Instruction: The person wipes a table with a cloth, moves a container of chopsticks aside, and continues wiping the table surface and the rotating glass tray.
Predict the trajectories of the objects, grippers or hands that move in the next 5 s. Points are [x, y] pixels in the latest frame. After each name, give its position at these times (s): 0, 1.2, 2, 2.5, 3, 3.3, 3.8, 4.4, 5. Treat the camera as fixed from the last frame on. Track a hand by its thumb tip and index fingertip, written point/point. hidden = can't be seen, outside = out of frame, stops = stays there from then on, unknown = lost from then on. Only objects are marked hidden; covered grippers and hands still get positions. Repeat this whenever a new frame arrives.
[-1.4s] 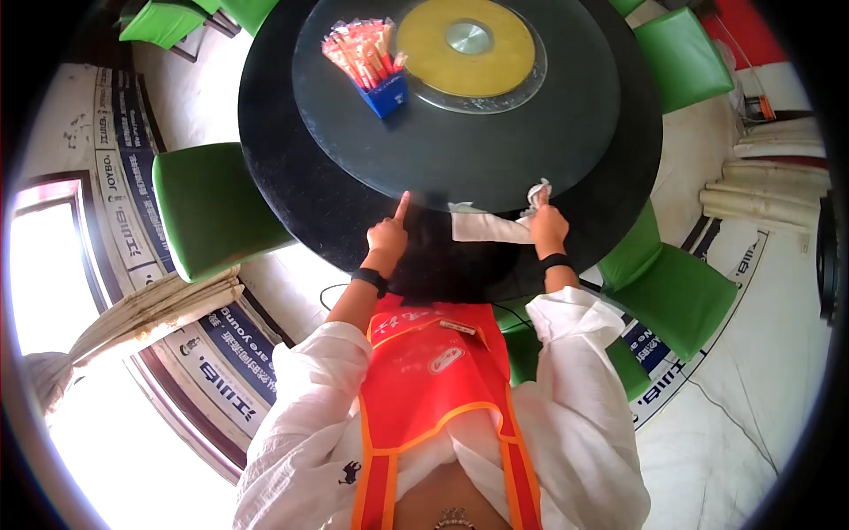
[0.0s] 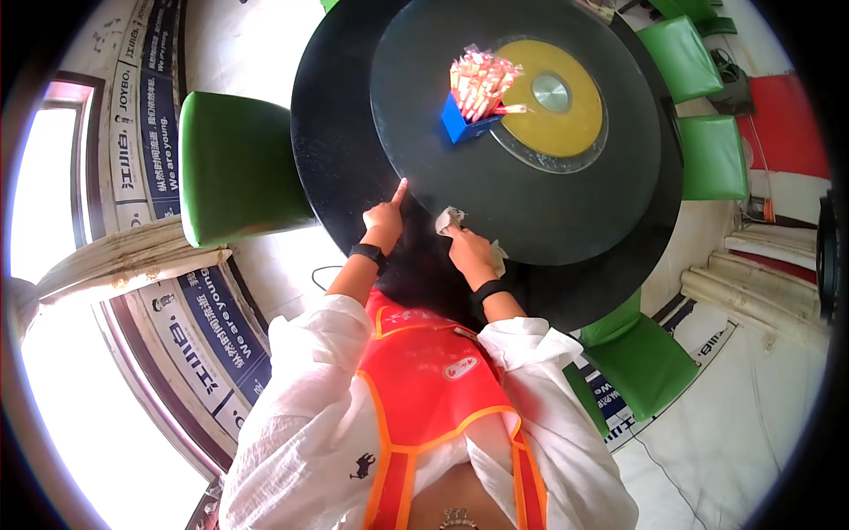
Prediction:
beige cleaning cloth: [458, 225] [479, 265] [496, 269] [454, 219] [480, 259] [484, 260] [453, 220] [492, 263] [442, 211]
left hand: [392, 217]/[403, 178] [410, 180]/[412, 186] [419, 192]/[417, 198] [419, 192]/[414, 198] [423, 198]/[420, 198] [425, 202]/[424, 200] [423, 201]/[422, 201] [407, 184]/[407, 186] [413, 189]/[410, 191]
right hand: [460, 239]/[453, 231] [490, 268]/[484, 258] [523, 273]/[518, 259] [459, 238]/[452, 229] [495, 258]/[488, 245] [500, 259]/[492, 249] [459, 235]/[448, 226] [517, 270]/[509, 259] [444, 226]/[433, 218]

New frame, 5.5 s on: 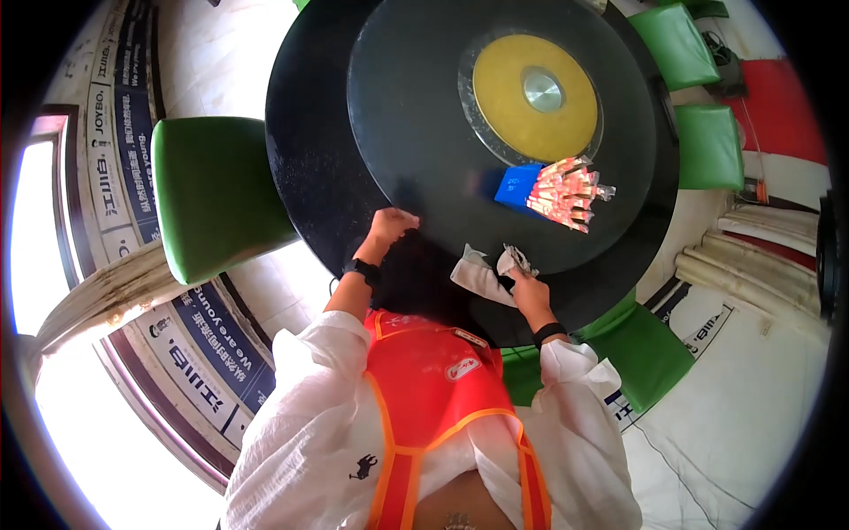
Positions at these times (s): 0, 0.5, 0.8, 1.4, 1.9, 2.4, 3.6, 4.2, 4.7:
beige cleaning cloth: [487, 274] [421, 216] [456, 260] [442, 232] [480, 274] [443, 240] [473, 270] [519, 272] [456, 266]
left hand: [417, 219]/[414, 222] [393, 223]/[398, 224] [383, 186]/[386, 187] [424, 222]/[425, 234] [414, 219]/[411, 225] [411, 210]/[404, 216] [462, 238]/[458, 248] [370, 179]/[375, 179] [383, 186]/[389, 192]
right hand: [518, 282]/[510, 271] [423, 230]/[414, 224] [472, 260]/[463, 249] [449, 254]/[442, 248] [514, 281]/[508, 269] [451, 259]/[441, 253] [495, 269]/[491, 263] [546, 268]/[539, 260] [474, 254]/[468, 248]

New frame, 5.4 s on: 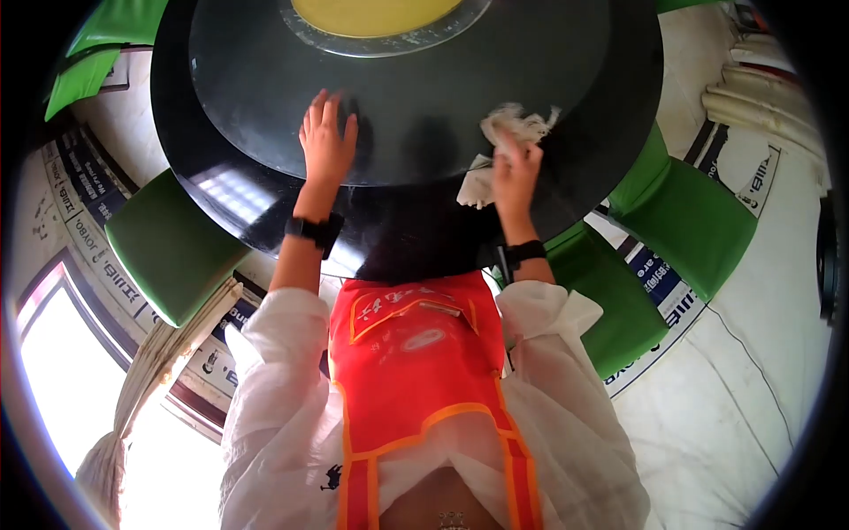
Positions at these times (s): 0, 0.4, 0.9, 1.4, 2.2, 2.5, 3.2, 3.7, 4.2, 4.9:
beige cleaning cloth: [504, 143] [497, 155] [541, 116] [562, 109] [507, 174] [528, 172] [513, 159] [542, 161] [534, 161] [513, 163]
left hand: [353, 118]/[340, 99] [383, 113]/[345, 83] unknown
right hand: [503, 158]/[512, 134] [502, 168]/[508, 140] [530, 143]/[533, 118] [561, 105]/[565, 84] [525, 141]/[544, 123] [572, 143]/[578, 129] [557, 130]/[518, 123] [575, 109]/[574, 96] [564, 118]/[566, 108] [527, 132]/[522, 126]

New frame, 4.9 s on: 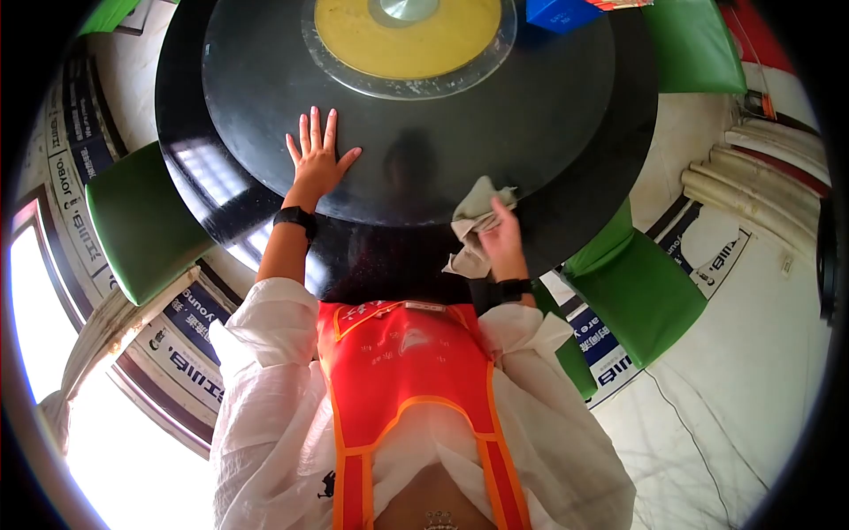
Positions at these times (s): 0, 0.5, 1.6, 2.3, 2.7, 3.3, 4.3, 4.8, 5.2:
beige cleaning cloth: [478, 223] [474, 223] [450, 229] [461, 230] [447, 231] [482, 214] [498, 202] [444, 227] [500, 204]
right hand: [498, 198]/[495, 189] [485, 199]/[477, 190] [480, 223]/[468, 214] [482, 224]/[484, 213] [479, 198]/[471, 196] [525, 205]/[523, 201] [534, 180]/[531, 176] [474, 207]/[468, 206] [533, 182]/[525, 173]

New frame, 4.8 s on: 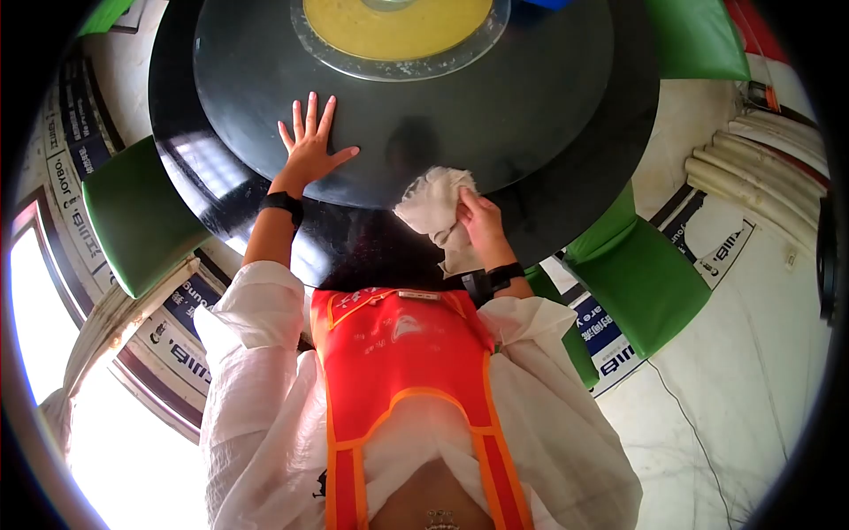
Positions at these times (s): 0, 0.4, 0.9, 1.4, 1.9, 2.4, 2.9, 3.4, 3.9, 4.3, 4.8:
beige cleaning cloth: [439, 211] [497, 187] [409, 222] [494, 192] [423, 200] [450, 192] [399, 212] [379, 203] [373, 212] [374, 208] [355, 208]
round glass turntable with yellow center: [402, 37] [399, 35] [394, 25] [382, 30] [374, 25] [368, 29] [361, 31] [366, 30] stops
left hand: [353, 151]/[332, 99] [335, 146]/[318, 92] [346, 151]/[342, 111] [382, 235]/[395, 208] [309, 206]/[305, 178] [315, 224]/[326, 195] [298, 215]/[301, 181] [283, 206]/[278, 164] [275, 194]/[260, 150] [269, 187]/[250, 142] [269, 191]/[251, 145]
right hand: [469, 190]/[464, 189] [530, 164]/[523, 155] [429, 199]/[419, 202] [534, 161]/[524, 150] [436, 188]/[430, 183] [472, 180]/[466, 175] [400, 191]/[401, 187] [403, 195]/[404, 192] [406, 238]/[418, 221] [425, 231]/[431, 223] [370, 210]/[376, 195]

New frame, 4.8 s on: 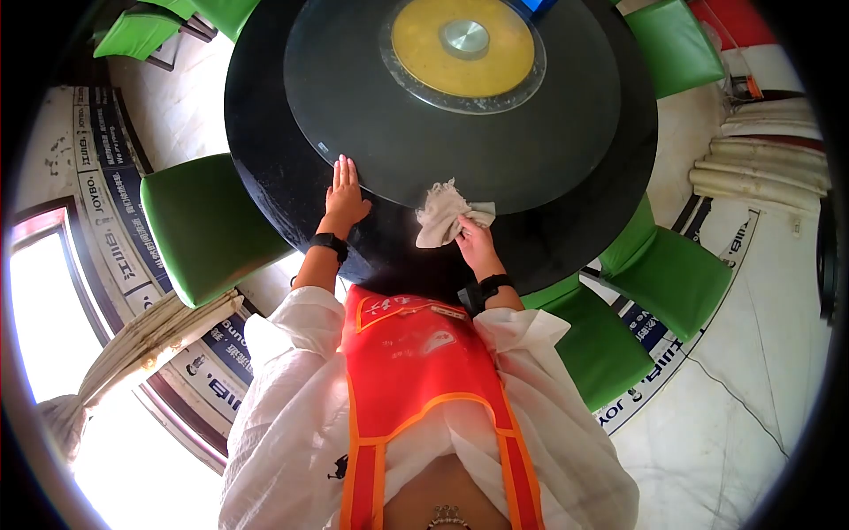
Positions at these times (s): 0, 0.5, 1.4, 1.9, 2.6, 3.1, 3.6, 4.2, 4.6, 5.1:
beige cleaning cloth: [448, 216] [477, 217] [515, 221] [512, 214] [504, 230] [459, 253] [483, 239] [480, 231] [506, 224] [490, 261]
round glass turntable with yellow center: [455, 70] [455, 70] [468, 70] [476, 67] [469, 68] [467, 67] [462, 68] stops
left hand: [364, 203]/[349, 159] [364, 204]/[351, 159] [428, 224]/[418, 192] [425, 222]/[408, 185] [399, 200]/[385, 171] [447, 236]/[451, 208] [421, 228]/[429, 206] [403, 228]/[404, 213] [375, 199]/[374, 198] [364, 180]/[368, 187]
right hand: [463, 217]/[465, 205] [524, 206]/[531, 201] [572, 213]/[574, 214] [550, 192]/[554, 188] [546, 208]/[540, 203] [457, 238]/[455, 239] [515, 215]/[507, 210] [522, 202]/[530, 198] [515, 251]/[516, 238] [508, 298]/[503, 288]

